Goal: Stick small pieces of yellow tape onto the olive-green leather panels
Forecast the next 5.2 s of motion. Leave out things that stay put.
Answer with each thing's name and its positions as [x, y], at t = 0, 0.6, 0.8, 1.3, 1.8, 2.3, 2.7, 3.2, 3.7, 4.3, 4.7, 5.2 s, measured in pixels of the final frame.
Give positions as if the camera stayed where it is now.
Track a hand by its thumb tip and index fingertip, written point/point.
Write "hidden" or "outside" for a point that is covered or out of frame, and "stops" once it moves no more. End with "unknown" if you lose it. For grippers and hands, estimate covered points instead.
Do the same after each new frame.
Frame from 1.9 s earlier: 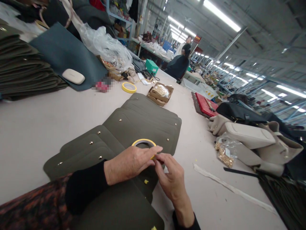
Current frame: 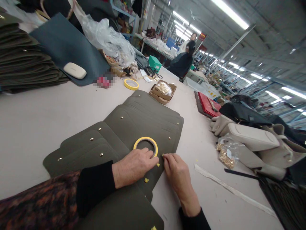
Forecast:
yellow tape roll: [145, 149] [147, 139] [148, 143] [149, 144] [151, 142] [148, 141] [147, 139] [143, 133] [142, 129] [140, 129] [147, 139] [151, 142]
olive-green leather panel: hidden [136, 130] [136, 130] [136, 130] [136, 130] [136, 130] [133, 131] [125, 137] [124, 135] hidden hidden hidden
left hand: [150, 162]/[151, 165] [155, 151]/[157, 152] [157, 156]/[167, 146] [154, 156]/[158, 158] [159, 156]/[158, 159] [154, 155]/[153, 157] [154, 151]/[153, 153] [151, 146]/[150, 148] [149, 140]/[149, 141] [149, 141]/[148, 141] [154, 151]/[164, 140] [158, 155]/[159, 156]
right hand: [167, 159]/[163, 159] [166, 162]/[161, 166] [167, 159]/[164, 153] [165, 160]/[160, 160] [173, 151]/[171, 152] [169, 148]/[167, 149] [170, 153]/[165, 152] [161, 159]/[158, 161] [164, 159]/[163, 153] [169, 146]/[171, 142] [169, 152]/[165, 149] [167, 160]/[161, 160]

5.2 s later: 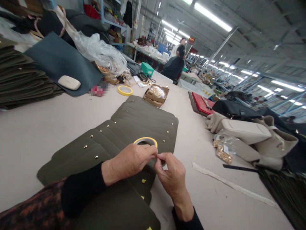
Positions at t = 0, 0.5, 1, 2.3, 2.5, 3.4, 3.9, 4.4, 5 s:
yellow tape roll: [145, 144] [144, 144] [143, 144] [144, 145] [147, 145] [142, 138] [143, 143] stops
olive-green leather panel: hidden hidden hidden hidden hidden [126, 133] [126, 133] [126, 133] [123, 141]
left hand: [152, 156]/[154, 157] [151, 157]/[151, 159] [149, 159]/[149, 160] [153, 157]/[161, 145] [152, 156]/[159, 148] [151, 147]/[151, 152] [150, 154]/[150, 157] stops
right hand: [161, 160]/[156, 160] [165, 156]/[164, 158] [162, 158]/[159, 162] [160, 159]/[156, 154] [159, 158]/[154, 158] [157, 147]/[156, 149] [165, 143]/[164, 145] [165, 144]/[168, 141] [161, 152]/[160, 155]

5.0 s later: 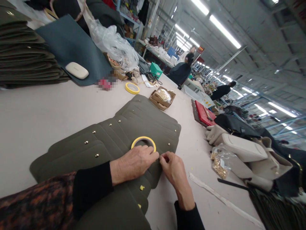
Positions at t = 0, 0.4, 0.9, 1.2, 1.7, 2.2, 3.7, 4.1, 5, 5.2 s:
yellow tape roll: [143, 146] [147, 145] [147, 147] [152, 150] [147, 150] [147, 150] [150, 150] [153, 150] [147, 146] [147, 146]
left hand: [151, 158]/[152, 161] [157, 161]/[166, 150] [154, 160]/[155, 161] [158, 164]/[157, 168] [150, 165]/[150, 168] [150, 163]/[150, 167] [156, 165]/[159, 163] [160, 163]/[157, 167] [152, 160]/[152, 162] [152, 160]/[152, 162]
right hand: [162, 157]/[161, 161] [164, 162]/[161, 156] [162, 165]/[159, 164] [168, 160]/[166, 163] [166, 162]/[163, 166] [171, 163]/[171, 160] [163, 167]/[159, 167] [169, 159]/[166, 162] [169, 153]/[172, 149] [171, 159]/[167, 158]

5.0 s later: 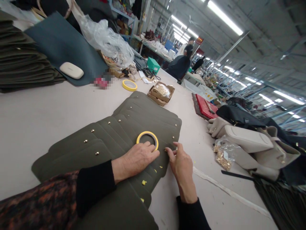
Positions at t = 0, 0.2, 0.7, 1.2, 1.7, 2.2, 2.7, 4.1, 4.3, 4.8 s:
yellow tape roll: [147, 142] [147, 142] [149, 141] [150, 145] [148, 144] [147, 142] [146, 142] [167, 140] [164, 138] [156, 136]
left hand: [152, 156]/[152, 158] [152, 155]/[153, 157] [156, 154]/[155, 156] [158, 160]/[166, 149] [156, 156]/[157, 159] [153, 156]/[152, 158] [152, 157]/[153, 158] [171, 150]/[178, 147] [171, 146]/[172, 148] [162, 148]/[162, 150]
right hand: [170, 149]/[173, 144] [172, 154]/[168, 153] [166, 153]/[163, 155] [163, 161]/[158, 158] [165, 161]/[160, 161] [173, 153]/[171, 154] [173, 152]/[175, 148] [178, 152]/[173, 153] [179, 151]/[174, 151] [177, 148]/[174, 150]

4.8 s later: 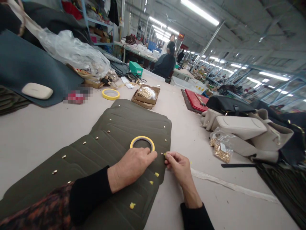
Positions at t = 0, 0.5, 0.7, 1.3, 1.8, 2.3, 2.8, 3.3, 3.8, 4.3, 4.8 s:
yellow tape roll: [142, 146] [141, 151] [140, 149] [145, 146] [146, 148] [149, 152] [145, 149] [144, 149] [143, 149] [142, 145] [145, 150]
olive-green leather panel: [126, 142] [126, 142] [126, 142] [122, 151] [120, 154] [120, 154] [120, 154] [120, 154] hidden hidden hidden
olive-green leather panel: hidden hidden hidden hidden [128, 142] [128, 142] [128, 142] [128, 142] [126, 145] [120, 152] [119, 154]
left hand: [150, 159]/[151, 160] [149, 165]/[149, 166] [150, 162]/[151, 165] [150, 160]/[154, 161] [153, 162]/[161, 150] [156, 164]/[156, 168] [151, 164]/[151, 165] [151, 161]/[152, 164] [149, 161]/[150, 163] [149, 160]/[153, 163] [154, 165]/[161, 152]
right hand: [167, 154]/[166, 156] [164, 153]/[164, 147] [169, 155]/[167, 154] [158, 169]/[156, 174] [160, 161]/[156, 163] [166, 155]/[165, 158] [164, 163]/[163, 167] [167, 165]/[165, 167] [164, 163]/[161, 164] [160, 180]/[158, 187] [161, 166]/[157, 160]

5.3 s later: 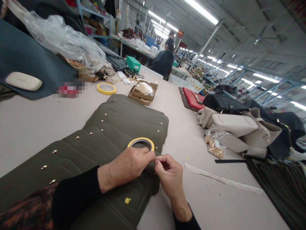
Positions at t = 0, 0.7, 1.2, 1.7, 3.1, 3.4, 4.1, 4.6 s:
yellow tape roll: [141, 146] [140, 148] [139, 148] [141, 143] [143, 148] [138, 142] [137, 141] [135, 140]
olive-green leather panel: [123, 141] [123, 141] [123, 141] [119, 146] [117, 147] [117, 147] [117, 147] hidden
olive-green leather panel: hidden hidden hidden hidden [122, 134] [122, 134] [122, 134] [116, 143]
left hand: [148, 158]/[148, 163] [146, 163]/[147, 164] [146, 162]/[145, 164] [148, 156]/[150, 158] [152, 161]/[151, 164] [146, 154]/[145, 156] stops
right hand: [156, 161]/[153, 163] [159, 161]/[156, 164] [160, 163]/[157, 165] [157, 163]/[155, 167] [162, 150]/[161, 154] [158, 150]/[156, 152] [159, 151]/[157, 151] [155, 158]/[152, 160]

